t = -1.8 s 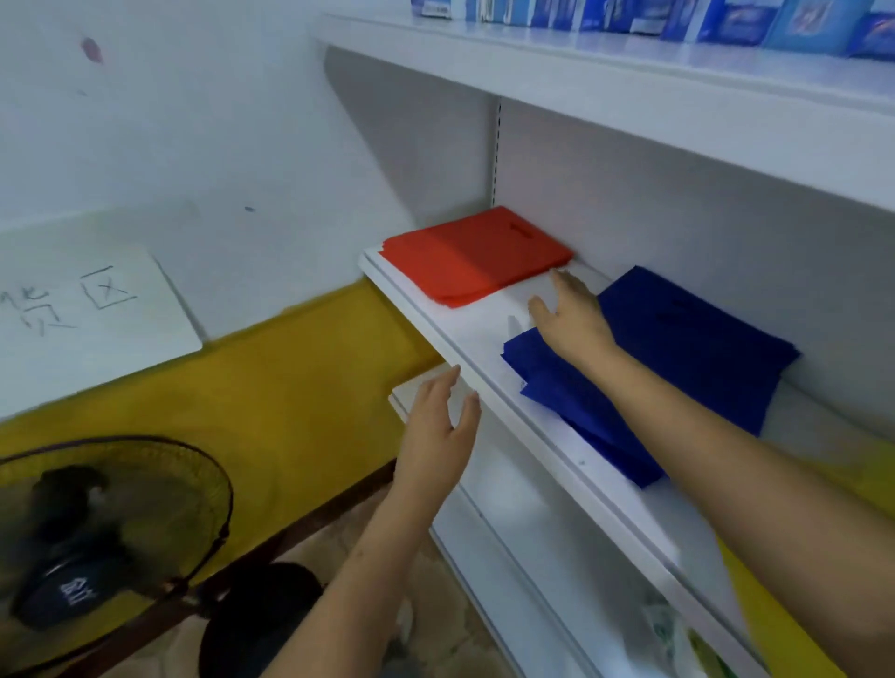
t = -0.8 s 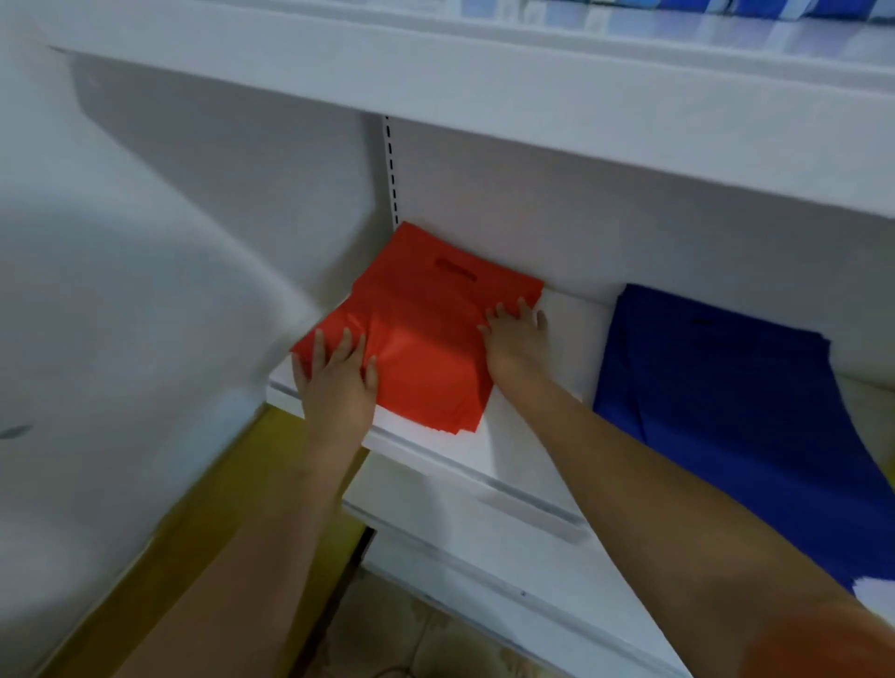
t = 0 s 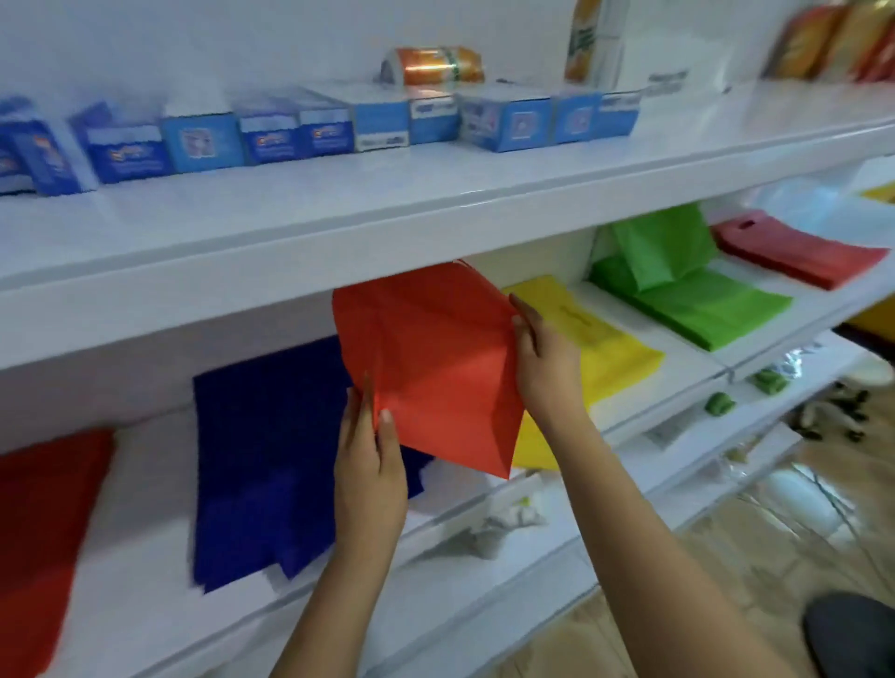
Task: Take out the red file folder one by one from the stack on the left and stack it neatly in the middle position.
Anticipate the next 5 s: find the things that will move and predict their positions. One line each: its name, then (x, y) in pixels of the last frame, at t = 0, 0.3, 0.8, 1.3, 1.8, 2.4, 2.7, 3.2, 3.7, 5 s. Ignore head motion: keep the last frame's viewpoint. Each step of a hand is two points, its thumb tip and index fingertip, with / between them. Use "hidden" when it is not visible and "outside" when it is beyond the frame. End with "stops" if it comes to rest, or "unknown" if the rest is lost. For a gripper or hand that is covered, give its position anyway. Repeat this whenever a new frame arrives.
red bag-like folder with handle slot: (436, 366) (667, 336) (856, 325) outside (831, 250) (799, 253) (784, 259) (777, 264) (784, 248) (784, 248)
left hand: (387, 409)/(372, 372) (634, 368)/(612, 342) (826, 325)/(804, 317) (865, 248)/(844, 241) (831, 246)/(799, 234) (867, 283)/(845, 277) (857, 280)/(817, 262) (855, 272)/(810, 258) (833, 264)/(797, 249) (377, 601)/(292, 646)
right hand: (518, 318)/(512, 297) (769, 315)/(758, 297) outside outside outside (824, 218)/(807, 210) (806, 225)/(792, 216) (797, 234)/(788, 229) (756, 209)/(747, 190) (181, 503)/(149, 455)

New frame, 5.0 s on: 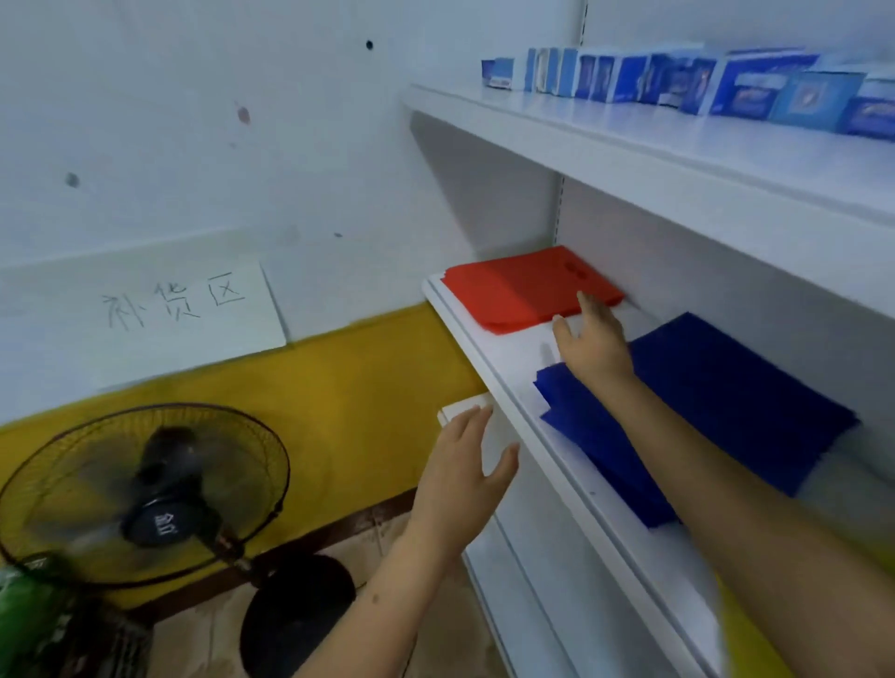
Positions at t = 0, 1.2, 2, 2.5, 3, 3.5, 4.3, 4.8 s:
red bag-like folder with handle slot: (529, 288) (529, 288) (598, 297) outside hidden hidden hidden hidden
left hand: (517, 440)/(490, 397) (484, 279)/(482, 266) (555, 256)/(564, 261) outside unknown
right hand: (558, 317)/(583, 292) (551, 298)/(595, 289) (648, 282)/(678, 280) outside unknown

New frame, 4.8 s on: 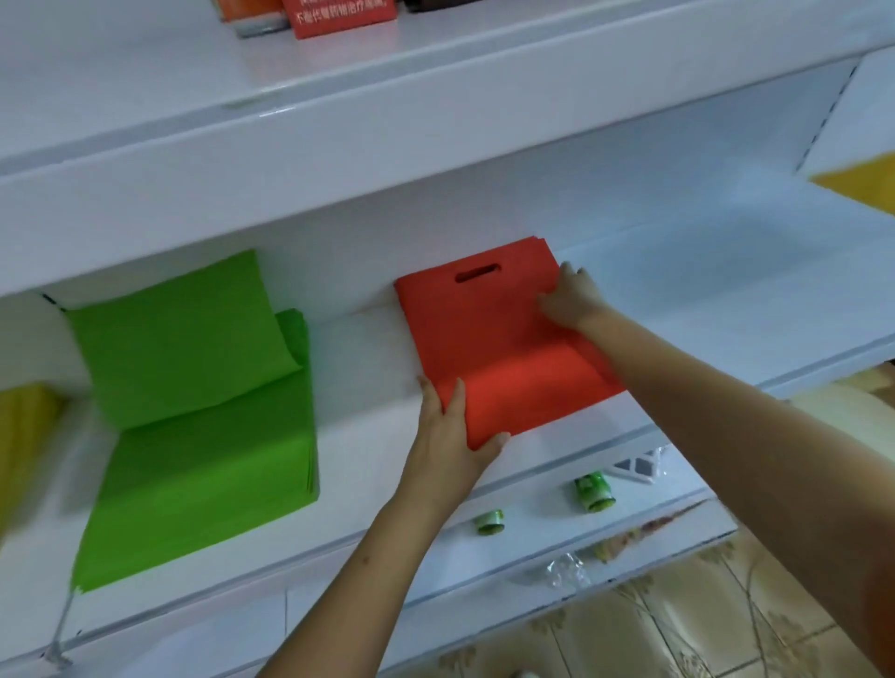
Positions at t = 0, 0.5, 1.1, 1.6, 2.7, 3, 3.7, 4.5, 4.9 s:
red bag-like folder with handle slot: (503, 340) (465, 343) stops
left hand: (506, 431)/(455, 373) (513, 419)/(446, 358) outside outside outside outside outside outside outside
right hand: (535, 296)/(561, 273) (503, 286)/(519, 256) outside outside outside outside outside outside outside

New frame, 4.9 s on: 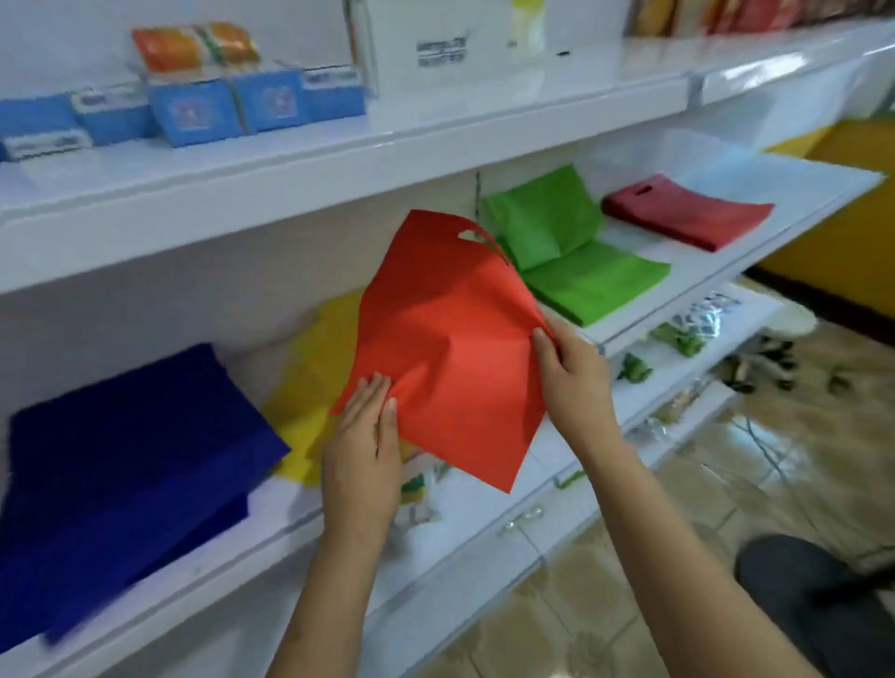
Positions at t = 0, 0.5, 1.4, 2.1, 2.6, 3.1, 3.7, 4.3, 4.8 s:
red bag-like folder with handle slot: (447, 350) (709, 296) (706, 205) (690, 216) (692, 213) (682, 206) stops
left hand: (390, 399)/(388, 373) (658, 301)/(655, 290) (713, 218)/(694, 222) (739, 228)/(693, 217) (746, 215)/(689, 211) (669, 236)/(632, 229) (554, 380)/(501, 392) (187, 636)/outside outside
right hand: (539, 330)/(532, 307) (794, 304)/(800, 284) (748, 196)/(733, 176) (694, 199)/(682, 182) (691, 188)/(690, 183) (635, 170)/(608, 169) (458, 297)/(429, 284) (30, 481)/(9, 458) outside

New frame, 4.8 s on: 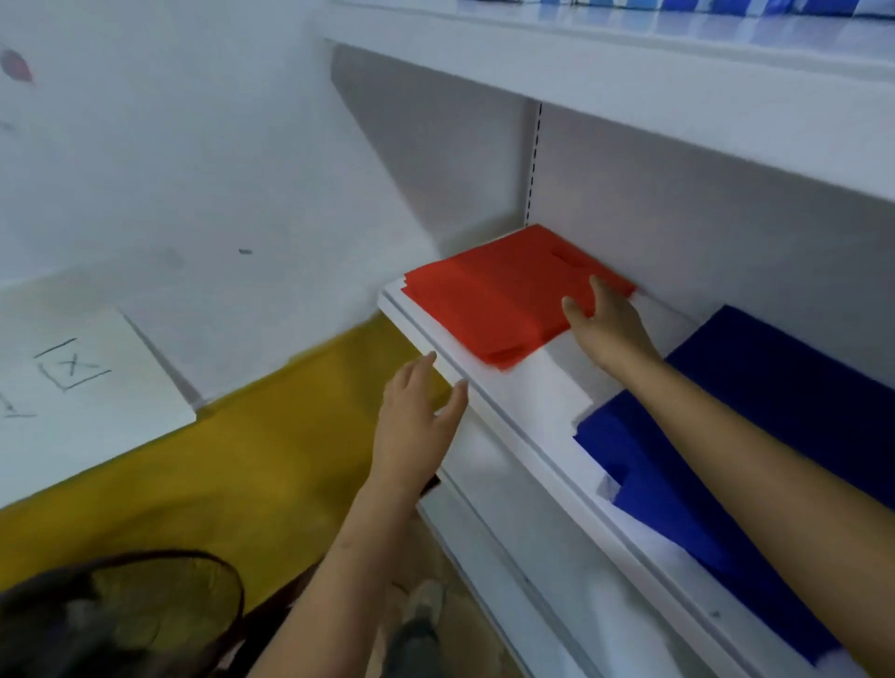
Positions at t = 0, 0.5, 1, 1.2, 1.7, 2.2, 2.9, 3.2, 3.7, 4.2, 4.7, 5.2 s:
red bag-like folder with handle slot: (510, 294) (510, 294) (508, 301) (508, 299) (643, 346) outside hidden hidden hidden hidden hidden hidden
left hand: (463, 379)/(432, 347) (460, 288)/(440, 254) (458, 289)/(462, 272) (453, 276)/(462, 261) (551, 306)/(569, 282) outside unknown
right hand: (563, 295)/(592, 275) (548, 302)/(604, 278) (560, 302)/(568, 289) (565, 296)/(576, 280) (724, 369)/(752, 334) unknown

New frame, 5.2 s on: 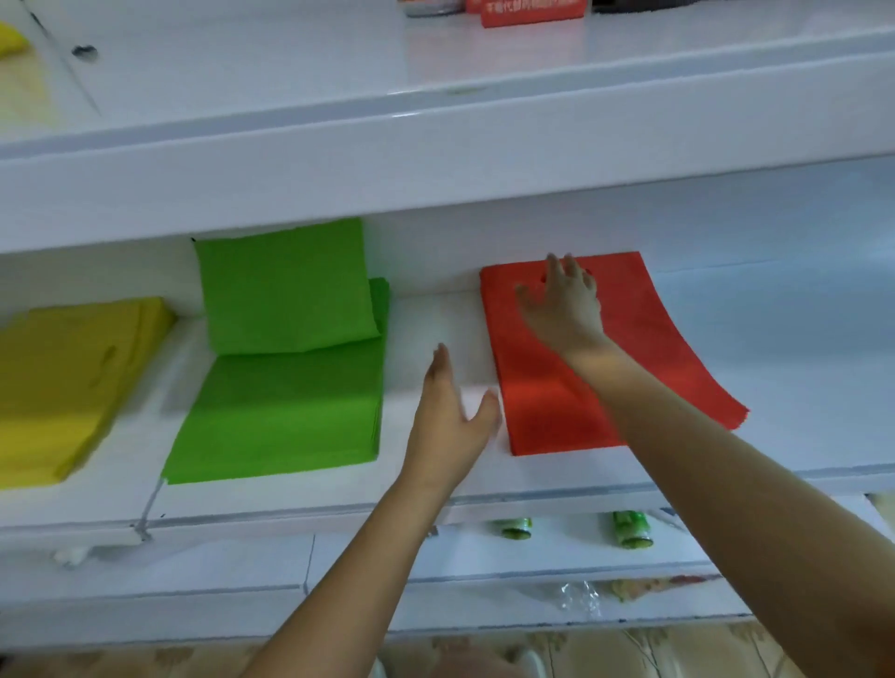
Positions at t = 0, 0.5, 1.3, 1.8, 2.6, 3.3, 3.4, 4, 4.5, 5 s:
red bag-like folder with handle slot: outside outside outside outside outside outside outside outside (151, 552) (510, 426)
left hand: (490, 390)/(437, 345) (82, 460)/(25, 426) outside outside outside outside outside outside (30, 527)/(115, 484) (408, 403)/(432, 365)
right hand: (521, 285)/(553, 256) (98, 335)/(138, 294) outside outside outside outside outside outside (151, 646)/(211, 610) (585, 487)/(627, 464)

